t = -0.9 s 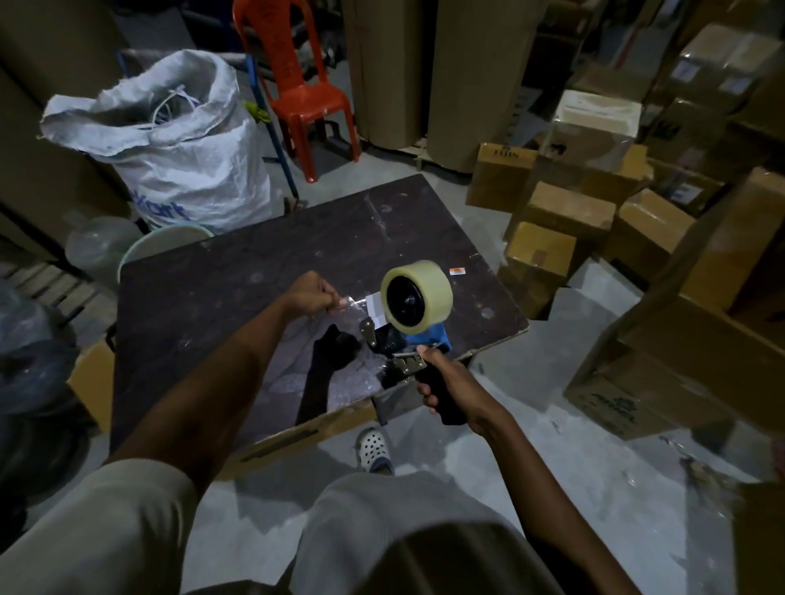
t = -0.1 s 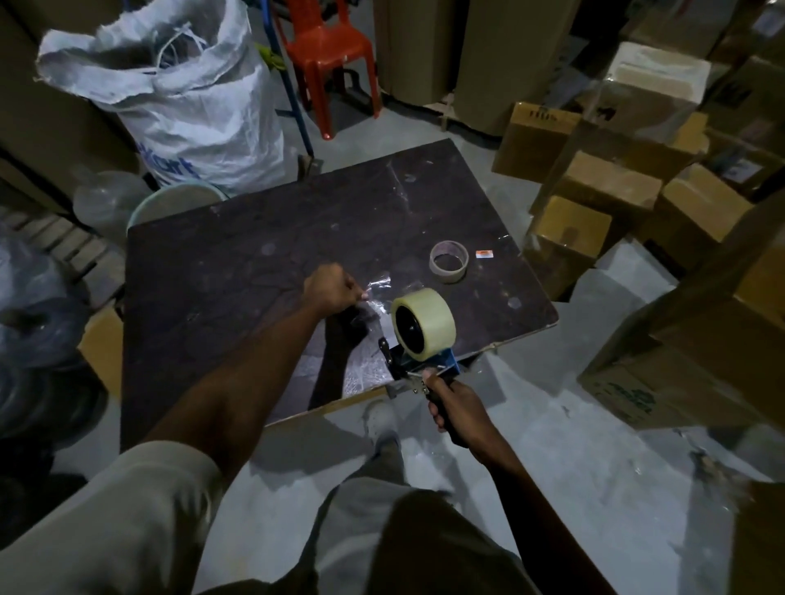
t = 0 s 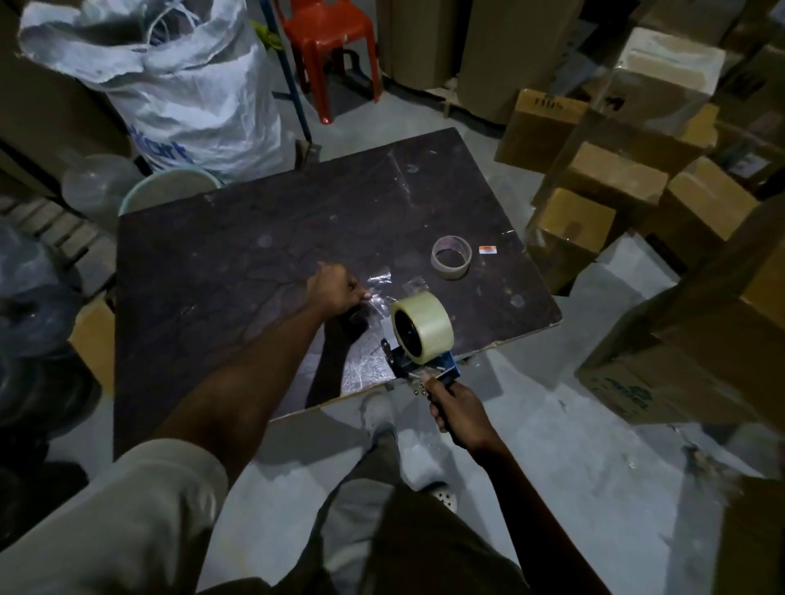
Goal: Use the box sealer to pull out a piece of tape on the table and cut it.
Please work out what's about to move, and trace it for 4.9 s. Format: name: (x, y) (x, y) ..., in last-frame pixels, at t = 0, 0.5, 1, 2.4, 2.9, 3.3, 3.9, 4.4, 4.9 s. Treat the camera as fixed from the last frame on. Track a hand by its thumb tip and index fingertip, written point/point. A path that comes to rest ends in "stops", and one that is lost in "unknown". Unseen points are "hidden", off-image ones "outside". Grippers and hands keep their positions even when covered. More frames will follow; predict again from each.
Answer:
blue tape dispenser with tape roll: (421, 348) (419, 344) (409, 342) (445, 396) (457, 407) (502, 449) (505, 383) (484, 373) (423, 324)
strip of clear tape: (379, 305) (384, 318) (381, 330) (395, 338) stops
left hand: (369, 292)/(355, 296) (373, 298)/(366, 299) (362, 354)/(375, 320) (376, 404)/(395, 357) (376, 398)/(395, 354) (379, 403)/(396, 358) (372, 400)/(359, 377) (379, 398)/(370, 373) (343, 359)/(334, 334)
right hand: (425, 378)/(430, 404) (418, 372)/(432, 400) (409, 363)/(424, 395) (445, 423)/(455, 448) (459, 430)/(464, 462) (498, 465)/(491, 506) (504, 406)/(500, 430) (482, 411)/(506, 427) (425, 357)/(459, 358)

